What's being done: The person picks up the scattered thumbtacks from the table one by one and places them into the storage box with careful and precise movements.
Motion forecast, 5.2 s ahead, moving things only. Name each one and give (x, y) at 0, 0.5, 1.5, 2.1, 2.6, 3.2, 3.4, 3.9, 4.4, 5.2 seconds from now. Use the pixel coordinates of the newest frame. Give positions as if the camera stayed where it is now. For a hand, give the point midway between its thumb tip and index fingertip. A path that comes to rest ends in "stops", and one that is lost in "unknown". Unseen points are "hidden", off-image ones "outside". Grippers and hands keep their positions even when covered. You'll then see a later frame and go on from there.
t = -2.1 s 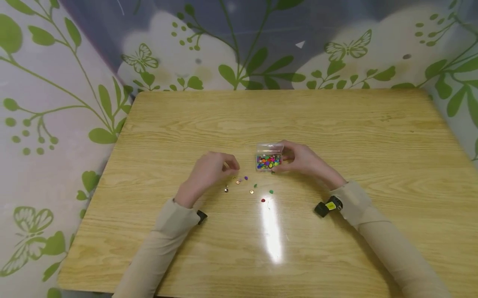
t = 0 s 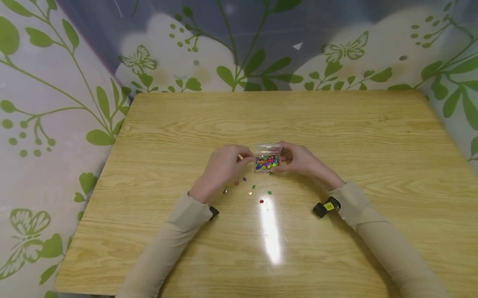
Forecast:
gold metal thumbtack: (226, 188) (226, 186) (244, 169) (262, 162) hidden hidden hidden hidden hidden hidden
dark metallic thumbtack: (225, 191) (225, 191) (225, 191) (225, 191) (225, 191) (225, 191) (226, 192) (227, 181) (249, 166) (261, 156)
left hand: (253, 159) (227, 183) (243, 169) (260, 161) (256, 160) (229, 182) (227, 189) (229, 179) (249, 165) (261, 156)

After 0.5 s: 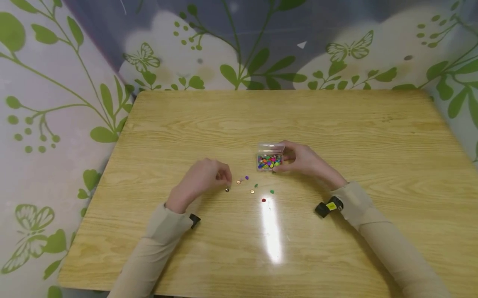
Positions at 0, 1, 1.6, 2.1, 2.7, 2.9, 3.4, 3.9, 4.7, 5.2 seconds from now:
gold metal thumbtack: (229, 185) (246, 168) (264, 161) hidden hidden hidden hidden hidden hidden hidden
dark metallic thumbtack: (227, 190) (227, 190) (227, 190) (227, 190) (227, 190) (229, 190) (230, 180) (252, 165) (264, 155) hidden
left hand: (230, 182) (246, 167) (263, 160) (259, 159) (231, 180) (230, 188) (231, 178) (252, 164) (264, 155) (247, 170)

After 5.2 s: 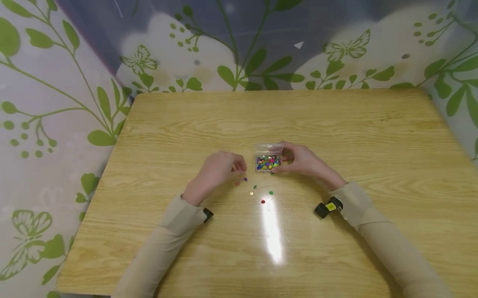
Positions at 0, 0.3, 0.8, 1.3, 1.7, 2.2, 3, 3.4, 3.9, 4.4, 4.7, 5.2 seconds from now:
pale pink thumbtack: (241, 181) (242, 181) (242, 180) (243, 177) (250, 166) (262, 154) hidden hidden hidden hidden hidden hidden
blue thumbtack: (246, 180) (246, 180) (246, 180) (246, 180) (246, 180) (246, 180) (246, 180) (248, 169) (261, 159) hidden hidden hidden
left hand: (245, 172) (244, 180) (242, 177) (243, 176) (248, 166) (261, 155) (246, 177) (247, 167) (261, 160) (262, 156) (246, 167) (238, 182)

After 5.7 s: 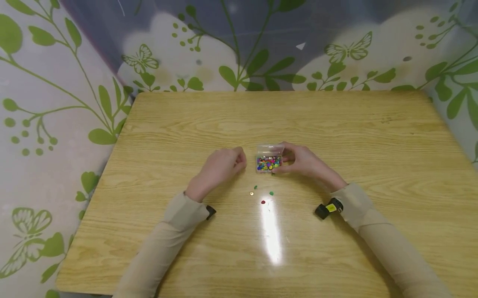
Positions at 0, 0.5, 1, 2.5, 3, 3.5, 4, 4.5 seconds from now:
pink and gold thumbtack: (244, 165) (258, 160) hidden hidden hidden hidden hidden hidden
green thumbtack: (255, 187) (255, 187) (255, 187) (255, 175) (261, 157) hidden hidden hidden
left hand: (245, 165) (258, 161) (265, 155) (255, 175) (260, 158) (260, 157) (252, 179) (252, 192)

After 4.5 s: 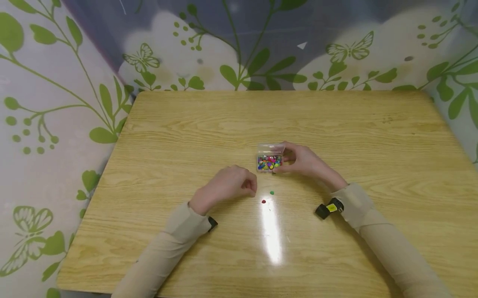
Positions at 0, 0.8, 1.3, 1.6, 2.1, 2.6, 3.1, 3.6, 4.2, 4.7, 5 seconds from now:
shiny gold thumbtack: (254, 193) (258, 170) (266, 160) hidden hidden hidden hidden hidden hidden hidden hidden
red thumbtack: (264, 201) (264, 201) (264, 201) (264, 201) (265, 202) (265, 201) (263, 166) hidden hidden hidden hidden
left hand: (253, 192) (258, 170) (265, 158) (264, 159) (265, 200) (263, 197) (263, 165) (263, 151) (266, 160) (264, 163) (263, 164)
right hand: (272, 160) (272, 160) (272, 160) (272, 159) (272, 159) (272, 159) (272, 160) (272, 160) (273, 160) (279, 154) (291, 169)

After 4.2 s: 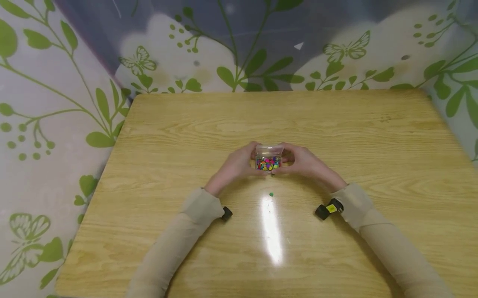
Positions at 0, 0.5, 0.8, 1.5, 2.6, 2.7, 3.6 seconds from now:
right hand: (271, 162) (277, 155) (289, 170) (268, 192) (273, 173) (273, 176) (278, 169)

